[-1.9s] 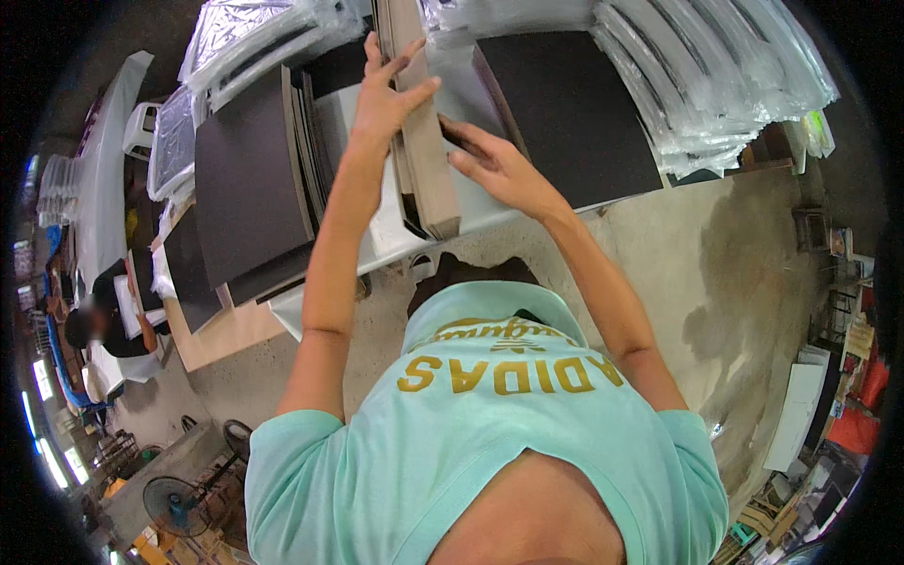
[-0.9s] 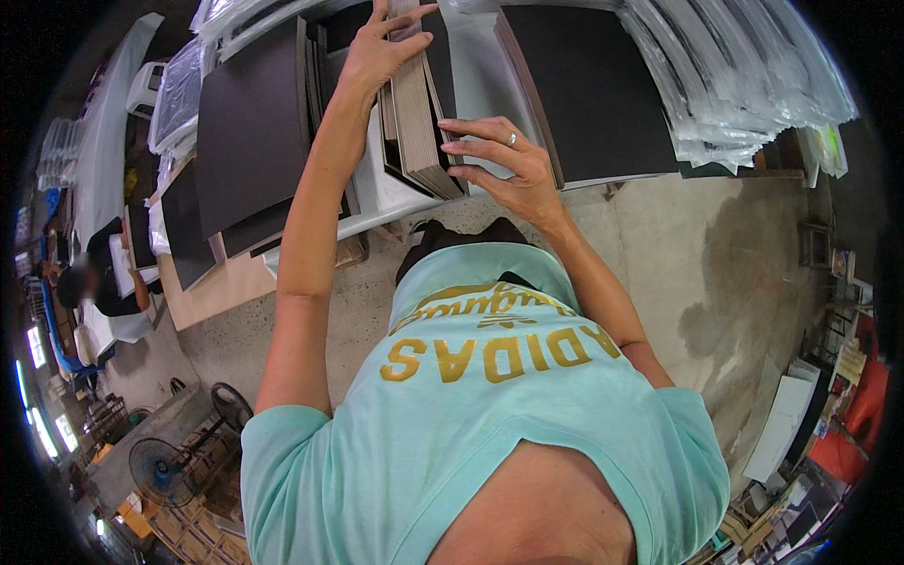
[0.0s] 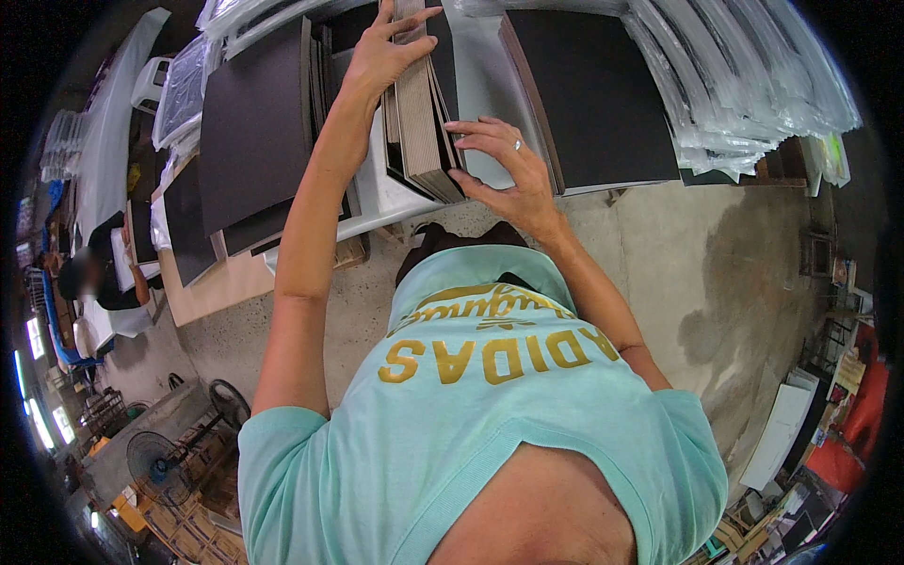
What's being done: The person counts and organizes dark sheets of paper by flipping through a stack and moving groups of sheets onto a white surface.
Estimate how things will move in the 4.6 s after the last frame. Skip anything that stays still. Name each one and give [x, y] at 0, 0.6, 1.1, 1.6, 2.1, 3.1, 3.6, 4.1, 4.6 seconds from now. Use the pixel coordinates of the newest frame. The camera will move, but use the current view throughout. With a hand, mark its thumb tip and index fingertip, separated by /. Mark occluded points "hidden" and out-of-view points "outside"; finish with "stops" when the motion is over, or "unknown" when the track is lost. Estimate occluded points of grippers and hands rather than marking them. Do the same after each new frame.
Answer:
left hand: [428, 49]/[417, 27] [430, 51]/[415, 34] [429, 51]/[419, 34] [432, 49]/[425, 36] [432, 48]/[423, 31] [438, 47]/[433, 28] stops

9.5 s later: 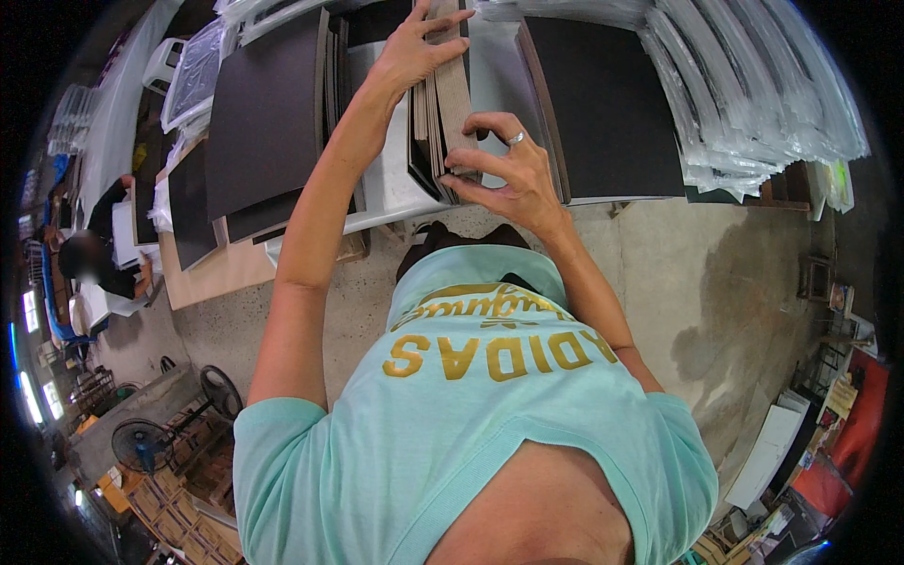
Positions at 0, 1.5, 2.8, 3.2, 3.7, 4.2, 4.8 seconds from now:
stack of dark paper sheets: [441, 107] [427, 77] [398, 85] [445, 45] [456, 47] [475, 89] [496, 96]
thick bundle of dark paper sheets: hidden [491, 74] [177, 176] [244, 145] [251, 147] [254, 133] [254, 133]
left hand: [470, 48]/[464, 31] [458, 61]/outside [421, 24]/[403, 8] [479, 46]/[441, 7] [477, 48]/[446, 13] [503, 54]/[452, 16] [423, 127]/[397, 86]
right hand: [451, 180]/[452, 164] [468, 49]/[523, 10] [191, 43]/[185, 27] [261, 88]/[270, 86] [288, 119]/[301, 88] [445, 7]/[479, 4] [502, 39]/[528, 21]

